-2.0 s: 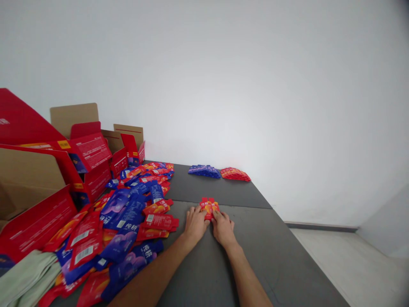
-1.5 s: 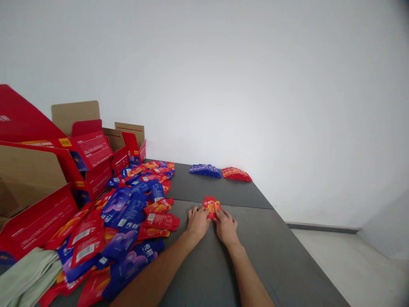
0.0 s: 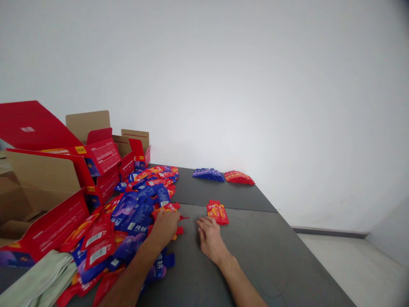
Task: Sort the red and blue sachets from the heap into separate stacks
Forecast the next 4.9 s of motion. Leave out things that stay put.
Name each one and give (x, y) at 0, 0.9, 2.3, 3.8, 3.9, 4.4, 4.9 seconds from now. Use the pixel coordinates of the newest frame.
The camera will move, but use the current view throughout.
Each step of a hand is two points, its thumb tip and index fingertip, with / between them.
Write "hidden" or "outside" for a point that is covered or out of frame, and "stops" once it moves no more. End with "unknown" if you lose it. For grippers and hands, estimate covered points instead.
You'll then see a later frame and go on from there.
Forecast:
red sachet: (173, 217) (189, 229) (191, 220) (194, 222) stops
left hand: (177, 219)/(180, 222) (187, 209)/(185, 219) (187, 216)/(184, 228) (192, 222)/(196, 224) (190, 222)/(195, 223) (188, 222)/(192, 225) (193, 225)/(195, 226)
right hand: (202, 229)/(196, 222) (195, 226)/(196, 233) (197, 230)/(195, 221) (203, 229)/(194, 225) (202, 229)/(191, 224) (204, 232)/(191, 225) (206, 229)/(197, 225)

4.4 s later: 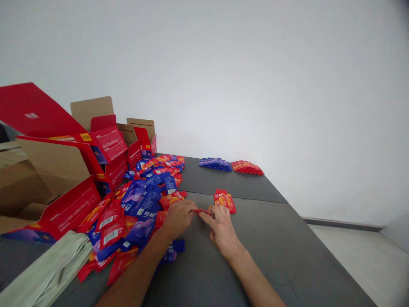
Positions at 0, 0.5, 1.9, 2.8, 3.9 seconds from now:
red sachet: (201, 211) (203, 212) (201, 235) (208, 211) (204, 229)
left hand: (195, 210)/(200, 213) (200, 213)/(202, 214) (204, 209)/(201, 217) (197, 203)/(197, 207) (204, 209)/(201, 215)
right hand: (212, 221)/(198, 213) (214, 218)/(204, 214) (208, 213)/(207, 225) (213, 219)/(213, 215) (209, 214)/(205, 217)

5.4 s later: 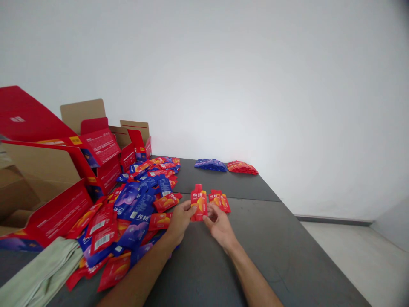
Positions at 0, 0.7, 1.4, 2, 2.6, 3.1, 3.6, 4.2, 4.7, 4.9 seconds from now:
red sachet: (199, 204) (209, 200) (212, 200) (208, 199) stops
red sachet: (167, 202) (167, 202) (167, 202) (166, 201) (181, 191) (199, 207) (194, 205) (195, 205) (193, 218) (190, 221)
left hand: (198, 206)/(199, 202) (206, 206)/(210, 204) (211, 210)/(213, 205) (179, 207)/(179, 201) (173, 194)/(177, 195) (196, 204)/(196, 208) (192, 201)/(192, 209) (198, 207)/(198, 214) (195, 205)/(196, 211) (190, 203)/(190, 212)
right hand: (204, 215)/(205, 204) (221, 212)/(216, 203) (222, 212)/(217, 204) (212, 212)/(207, 203) (204, 215)/(198, 210) (207, 207)/(205, 211) (203, 208)/(201, 222) (201, 210)/(200, 222) (201, 213)/(203, 223) (196, 216)/(201, 227)

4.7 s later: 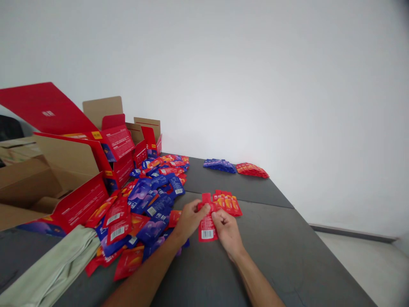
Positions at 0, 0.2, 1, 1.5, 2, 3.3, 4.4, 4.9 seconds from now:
red sachet: (207, 219) (203, 221) (211, 216) (207, 205) (211, 198) (215, 201) stops
red sachet: (175, 218) (175, 218) (175, 218) (175, 218) (175, 218) (175, 218) (199, 206) (207, 202)
left hand: (208, 206)/(208, 212) (203, 203)/(202, 212) (214, 219)/(208, 212) (206, 205)/(201, 200) (212, 206)/(211, 199) (214, 210)/(215, 205) (199, 199)/(198, 201) (208, 220)/(204, 216)
right hand: (213, 214)/(215, 224) (209, 216)/(213, 228) (223, 207)/(223, 220) (209, 218)/(212, 205) (227, 212)/(225, 200) (228, 214)/(224, 204) (210, 214)/(205, 223) (213, 212)/(210, 224)

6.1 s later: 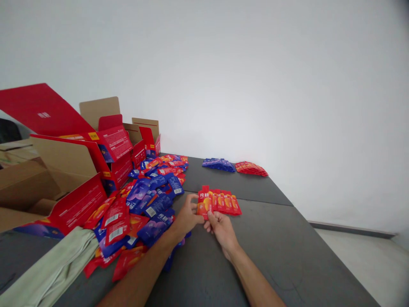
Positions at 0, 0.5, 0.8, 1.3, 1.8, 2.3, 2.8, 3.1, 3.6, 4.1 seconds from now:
left hand: (206, 218)/(201, 200) (201, 208)/(204, 200) (204, 207)/(207, 205) (213, 209)/(213, 209) (213, 208)/(212, 209) (215, 209)/(216, 206) (206, 213)/(208, 207) (189, 215)/(191, 212) (140, 217)/(139, 202) (125, 215)/(128, 208)
right hand: (211, 211)/(206, 223) (228, 212)/(224, 202) (226, 212)/(222, 204) (225, 212)/(222, 204) (225, 212)/(223, 204) (227, 212)/(224, 204) (216, 213)/(213, 207) (205, 216)/(199, 214) (153, 223)/(148, 217) (136, 236)/(136, 217)

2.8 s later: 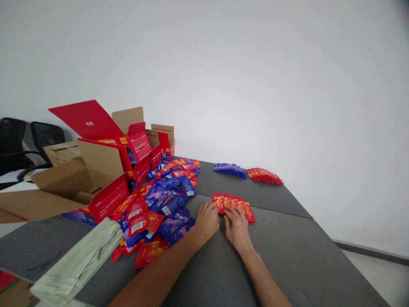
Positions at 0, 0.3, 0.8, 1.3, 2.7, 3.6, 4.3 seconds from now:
red sachet: (138, 224) (138, 224) (138, 224) hidden (212, 216) (212, 199) (215, 202)
red sachet: (136, 210) (136, 210) (136, 210) hidden (195, 218) (185, 209) (185, 209)
left hand: (217, 217)/(219, 211) (201, 217)/(202, 214) (158, 214)/(157, 201) (145, 211)/(147, 205) (203, 200)/(202, 206) (206, 199)/(208, 194) (211, 206)/(214, 204)
right hand: (227, 217)/(223, 211) (216, 219)/(210, 217) (169, 221)/(164, 214) (153, 231)/(154, 214) (218, 219)/(218, 211) (229, 212)/(227, 204) unknown

